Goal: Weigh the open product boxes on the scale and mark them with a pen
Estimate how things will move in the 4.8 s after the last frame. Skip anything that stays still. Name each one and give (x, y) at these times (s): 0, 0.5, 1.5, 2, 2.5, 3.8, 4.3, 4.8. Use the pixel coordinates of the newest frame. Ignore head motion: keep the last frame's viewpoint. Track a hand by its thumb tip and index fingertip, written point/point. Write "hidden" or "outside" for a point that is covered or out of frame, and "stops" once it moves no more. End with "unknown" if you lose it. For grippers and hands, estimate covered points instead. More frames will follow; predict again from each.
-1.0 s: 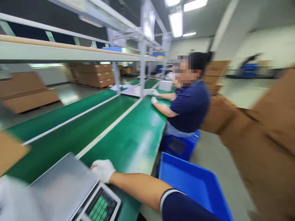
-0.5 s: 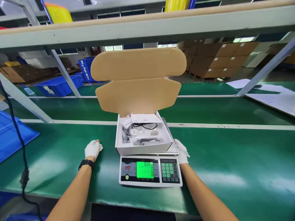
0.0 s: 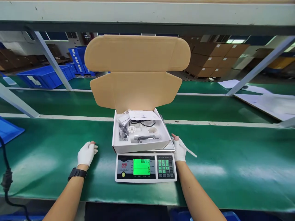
open white product box with brown lid: (139, 120) (139, 120) (139, 120) (139, 120) (139, 120) (138, 117) (173, 120) (198, 122)
white pen: (185, 147) (188, 148) (127, 116) (127, 117) (126, 116) (144, 97) (189, 175) (183, 169)
left hand: (94, 141)/(96, 144) (94, 141)/(96, 143) (106, 97)/(114, 106) (108, 98)/(114, 108) (108, 98)/(114, 107) (106, 100)/(113, 106) unknown
right hand: (176, 136)/(171, 134) (172, 137)/(172, 138) (117, 109)/(120, 112) (116, 109)/(121, 113) (115, 109)/(121, 113) (124, 90)/(127, 90) (192, 167)/(187, 161) (181, 166)/(180, 162)

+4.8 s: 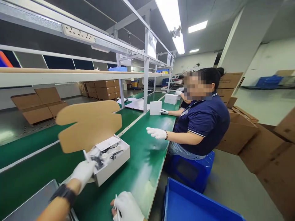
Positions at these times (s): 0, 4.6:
right hand: (115, 209)/(112, 205) (84, 187)/(85, 185)

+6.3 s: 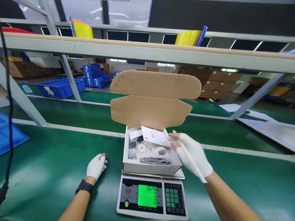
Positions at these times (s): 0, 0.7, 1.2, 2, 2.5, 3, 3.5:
white pen: (189, 156) (143, 130) (137, 133) (137, 134) (138, 135) (137, 135) (199, 146)
left hand: (105, 153)/(106, 157) (114, 127)/(117, 130) (121, 116)/(125, 124) (122, 116)/(124, 125) (122, 116)/(125, 125) (122, 117)/(125, 125) (124, 127)/(126, 134)
right hand: (174, 140)/(171, 134) (132, 127)/(131, 128) (127, 126)/(131, 129) (127, 126)/(131, 130) (127, 127)/(132, 131) (127, 127)/(131, 131) (182, 120)/(181, 117)

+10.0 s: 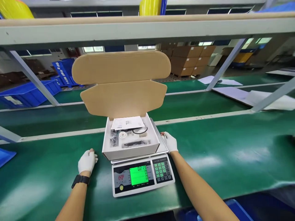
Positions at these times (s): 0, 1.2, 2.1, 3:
white pen: hidden (183, 117) (119, 124) (120, 124)
left hand: (94, 146)/(97, 150) (102, 135)/(105, 133) (100, 110)/(107, 116) (101, 110)/(107, 115)
right hand: (161, 134)/(160, 134) (163, 110)/(160, 112) (107, 119)/(113, 121) (108, 119)/(113, 122)

